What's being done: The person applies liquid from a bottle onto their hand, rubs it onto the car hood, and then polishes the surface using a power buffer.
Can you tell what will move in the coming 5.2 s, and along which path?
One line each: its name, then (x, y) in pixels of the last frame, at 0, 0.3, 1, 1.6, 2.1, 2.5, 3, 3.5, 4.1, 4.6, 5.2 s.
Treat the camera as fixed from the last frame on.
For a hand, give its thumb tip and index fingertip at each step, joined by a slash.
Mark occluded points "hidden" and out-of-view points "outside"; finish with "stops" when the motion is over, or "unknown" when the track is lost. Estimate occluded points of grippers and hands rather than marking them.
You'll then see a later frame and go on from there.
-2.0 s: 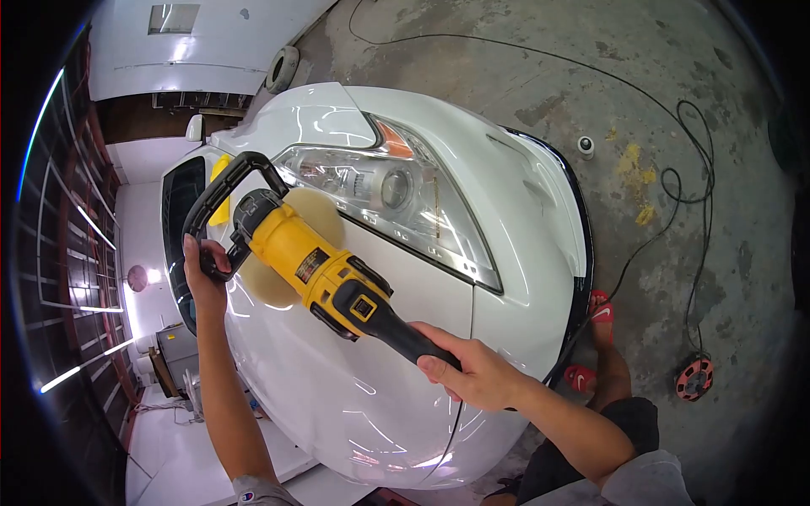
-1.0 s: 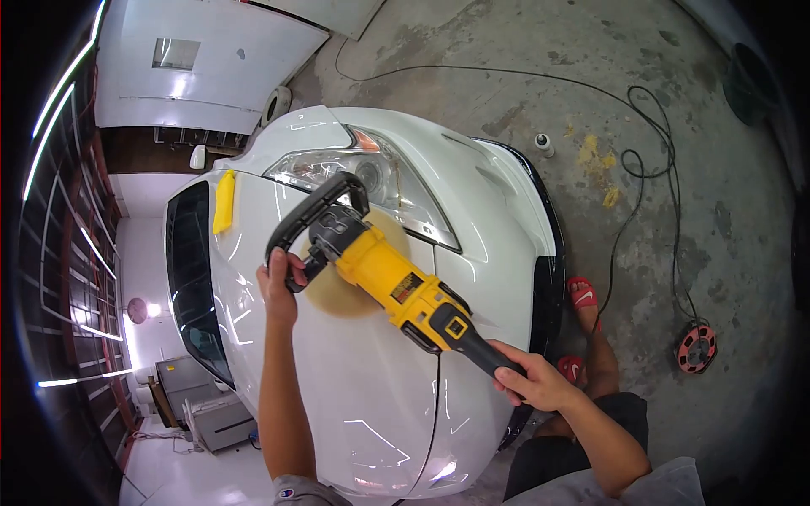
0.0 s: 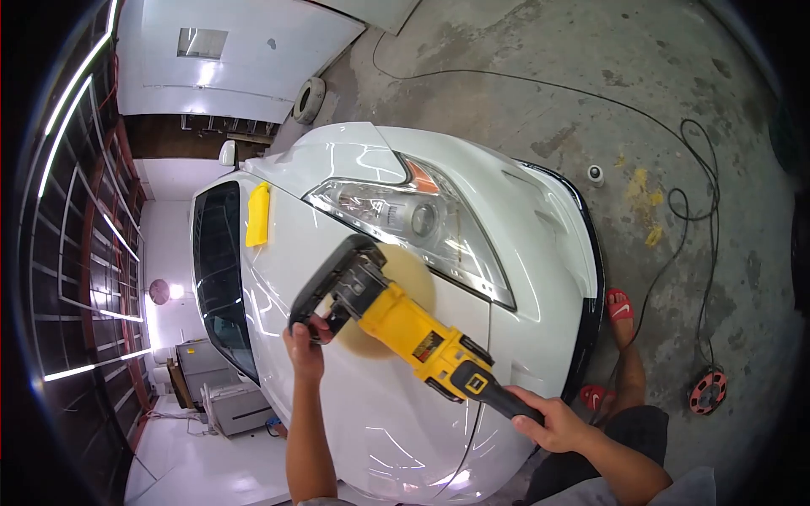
yellow and black power buffer: (402, 326) (341, 276) (304, 240) (454, 343) (459, 421) (470, 420) (439, 406) (402, 368) (404, 334) (430, 340) (452, 376)
left hand: (292, 326)/(321, 327) (241, 284)/(273, 290) (217, 259)/(247, 264) (356, 366)/(367, 348) (377, 460)/(383, 426) (391, 457)/(397, 428) (341, 442)/(367, 421) (295, 403)/(329, 384) (291, 376)/(324, 360) (315, 380)/(347, 366) (348, 417)/(374, 402)
right hand: (515, 422)/(508, 391) (449, 363)/(444, 333) (386, 288)/(388, 272) (554, 430)/(552, 391) (547, 472)/(547, 442) (544, 477)/(546, 460) (535, 464)/(540, 453) (518, 427)/(523, 416) (528, 391)/(532, 378) (549, 399)/(555, 388) (565, 428)/(573, 418)

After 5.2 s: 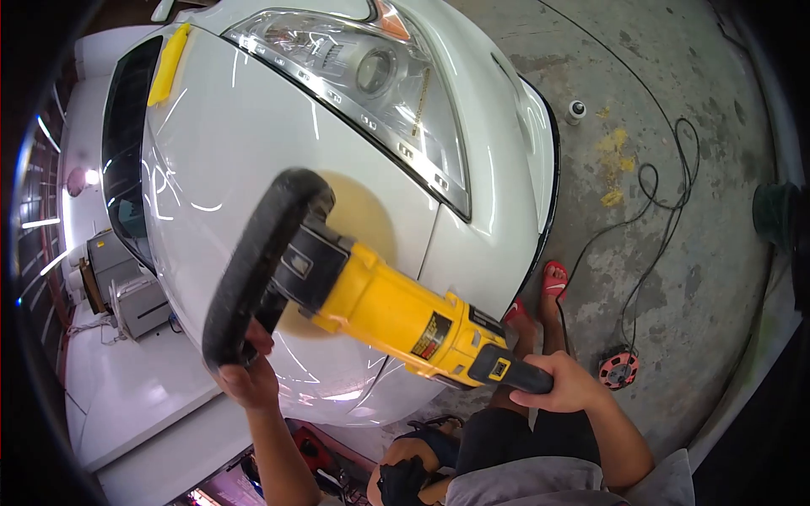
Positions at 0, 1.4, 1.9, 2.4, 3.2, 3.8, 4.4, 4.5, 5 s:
yellow and black power buffer: (380, 306) (428, 312) (408, 360) (424, 363) (408, 308) (419, 390) (422, 368) (427, 342) (340, 252)
left hand: (217, 377)/(260, 339) (341, 328)/(302, 274) (326, 419)/(303, 375) (344, 425)/(320, 401) (304, 356)/(286, 329) (341, 469)/(322, 446) (333, 463)/(321, 449) (327, 450)/(312, 437) (207, 331)/(219, 312)
right hand: (515, 395)/(525, 384) (450, 418)/(454, 408) (470, 430)/(471, 415) (489, 429)/(495, 421) (519, 402)/(521, 398) (526, 433)/(528, 427) (540, 422)/(539, 408) (553, 413)/(555, 401) (526, 368)/(537, 364)

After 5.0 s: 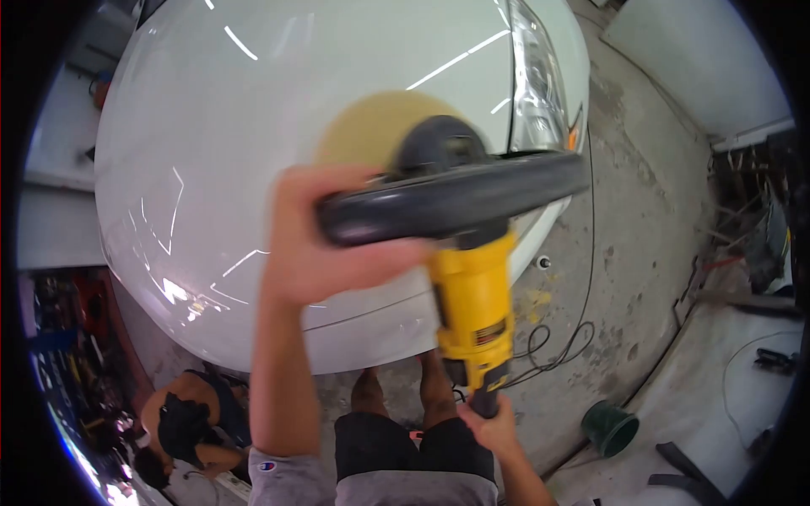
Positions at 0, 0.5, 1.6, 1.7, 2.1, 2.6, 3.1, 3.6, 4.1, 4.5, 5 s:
yellow and black power buffer: (468, 259) (349, 301) (495, 265) (472, 297) (476, 334) (455, 341) (444, 329) (457, 300) (493, 148) (420, 179) (399, 341)
left hand: (419, 248)/(385, 217) (172, 346)/(222, 295) (465, 286)/(430, 250) (442, 356)/(404, 318) (433, 426)/(389, 392) (374, 425)/(340, 383) (355, 407)/(327, 364) (348, 400)/(320, 362) (363, 106)/(349, 136) (253, 222)/(255, 227) (293, 442)/(268, 417)
right hand: (460, 406)/(468, 407) (441, 409)/(447, 389) (488, 395)/(491, 395) (473, 410)/(479, 410) (465, 432)/(470, 426) (457, 428)/(462, 428) (457, 426)/(462, 423) (496, 423)/(504, 419) (588, 314)/(592, 305) (552, 327)/(557, 320) (495, 384)/(497, 376)

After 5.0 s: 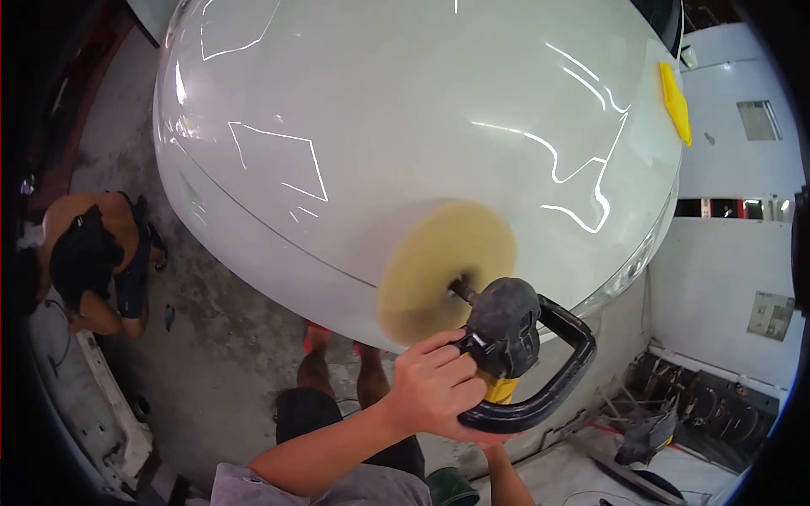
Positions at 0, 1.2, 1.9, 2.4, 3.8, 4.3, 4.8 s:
yellow and black power buffer: (501, 354) (455, 366) (476, 376) (475, 349) (491, 353) (467, 346) (459, 353)
left hand: (509, 421)/(468, 393) (485, 415)/(486, 381) (522, 394)/(514, 392) (541, 395)/(538, 377) (552, 395)/(568, 375) (542, 386)/(560, 369) (539, 388)/(554, 369)
right hand: (489, 412)/(491, 407) (413, 421)/(418, 418) (454, 428)/(460, 426) (420, 418)/(424, 411) (357, 382)/(357, 382) (340, 376)/(345, 372) (343, 384)/(351, 375)

